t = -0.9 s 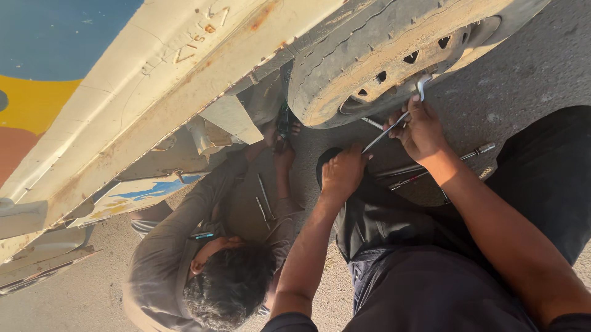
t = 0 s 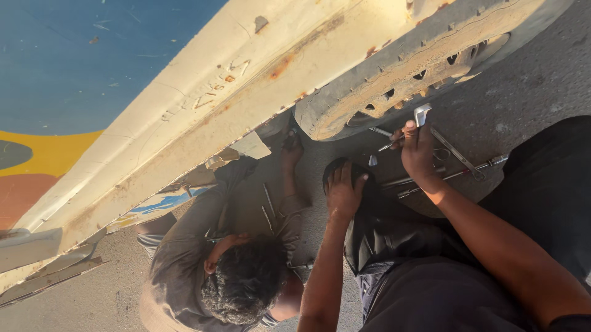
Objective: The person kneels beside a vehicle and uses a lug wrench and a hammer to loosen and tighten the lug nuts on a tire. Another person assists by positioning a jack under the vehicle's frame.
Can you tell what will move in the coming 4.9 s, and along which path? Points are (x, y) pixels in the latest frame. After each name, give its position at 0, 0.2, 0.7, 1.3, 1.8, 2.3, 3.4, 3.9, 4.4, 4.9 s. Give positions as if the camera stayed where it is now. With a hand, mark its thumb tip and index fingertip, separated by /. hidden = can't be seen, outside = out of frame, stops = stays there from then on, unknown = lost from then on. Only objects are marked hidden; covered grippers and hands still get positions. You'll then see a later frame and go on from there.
silver offset ring wrench: (399, 139) (392, 139) (388, 122) (378, 149) (364, 147) (378, 163) (410, 146) (388, 126) (399, 108) (364, 117)
left hand: (366, 179)/(349, 163) (372, 178)/(352, 157) (372, 143)/(361, 143) (370, 177)/(350, 156) (340, 165)/(325, 156) (352, 196)/(341, 185) (380, 216)/(375, 205) (341, 225)/(348, 208) (371, 136)/(351, 130) (345, 143)/(334, 133)
right hand: (409, 120)/(403, 125) (427, 107)/(415, 117) (418, 92)/(411, 101) (405, 116)/(396, 129) (392, 118)/(383, 125) (411, 114)/(400, 130) (436, 113)/(427, 120) (438, 88)/(423, 98) (432, 107)/(414, 120) (531, 120)/(521, 123)

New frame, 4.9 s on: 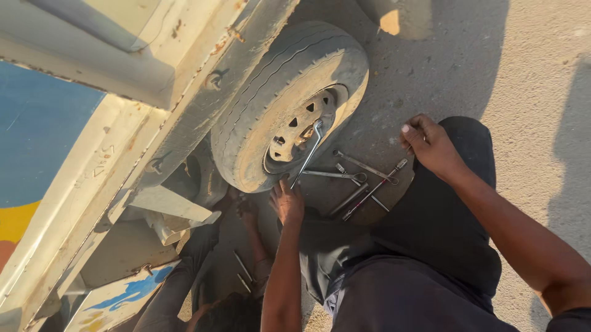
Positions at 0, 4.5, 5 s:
silver offset ring wrench: (308, 158) (321, 161) (321, 161)
metal-handled hammer: hidden (346, 141) (369, 165)
left hand: (300, 182)/(289, 176) (313, 90)/(308, 92) (304, 99)/(299, 97)
right hand: (408, 126)/(408, 130) (346, 156)/(335, 136) (367, 185)/(357, 173)

